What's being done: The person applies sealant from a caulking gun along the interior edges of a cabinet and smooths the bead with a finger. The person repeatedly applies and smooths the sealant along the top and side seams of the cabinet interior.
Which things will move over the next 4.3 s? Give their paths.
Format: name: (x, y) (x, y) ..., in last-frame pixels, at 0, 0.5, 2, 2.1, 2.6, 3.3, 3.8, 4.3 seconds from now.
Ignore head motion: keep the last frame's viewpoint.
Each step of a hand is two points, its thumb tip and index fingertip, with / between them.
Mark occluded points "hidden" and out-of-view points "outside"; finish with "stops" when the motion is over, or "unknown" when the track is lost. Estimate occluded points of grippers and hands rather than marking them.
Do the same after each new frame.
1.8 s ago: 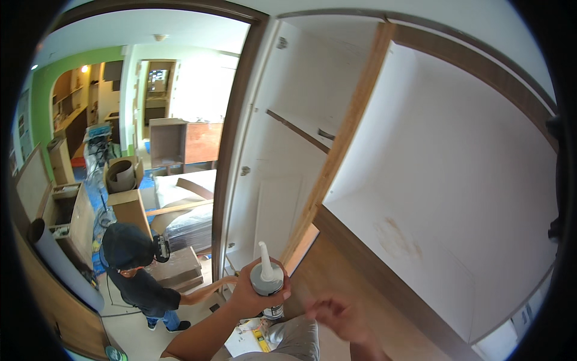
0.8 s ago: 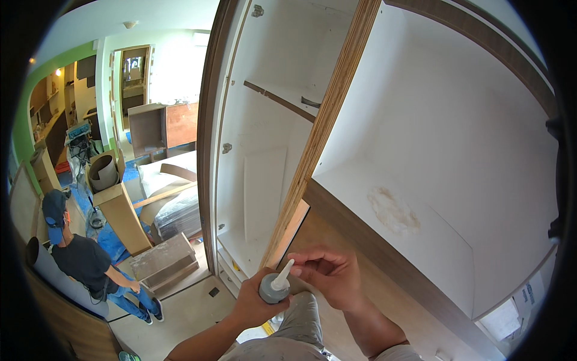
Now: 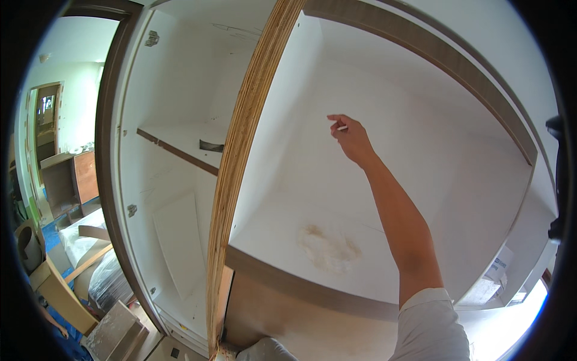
right hand: (335, 132)/(329, 119) (329, 94)/(324, 83) (324, 114)/(316, 97) (323, 117)/(315, 99) (317, 133)/(309, 116) (326, 99)/(322, 77) (311, 139)/(308, 116) (320, 204)/(305, 195)

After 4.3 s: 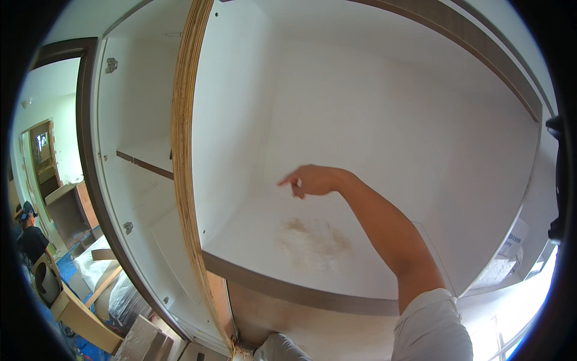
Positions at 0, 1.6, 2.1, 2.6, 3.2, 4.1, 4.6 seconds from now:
caulking gun with grey sealant tube: hidden outside outside (222, 360) (221, 356) outside outside
left hand: outside outside/(139, 358) outside/(161, 348) outside/(168, 347) (188, 360)/(168, 345) outside/(217, 359) outside
right hand: (300, 195)/(285, 187) outside outside outside outside outside outside

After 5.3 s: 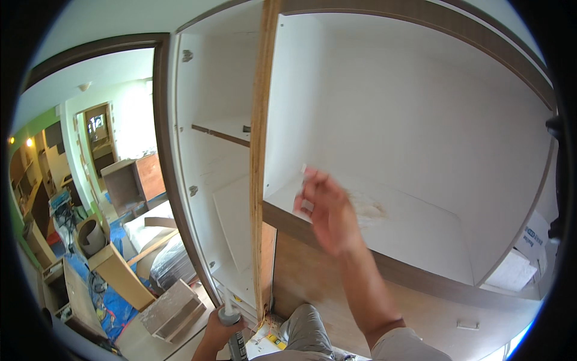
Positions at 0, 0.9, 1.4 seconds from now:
left hand: (247, 324)/(238, 314) outside outside
right hand: (311, 189)/(305, 174) (349, 98)/(340, 88) (346, 96)/(338, 86)

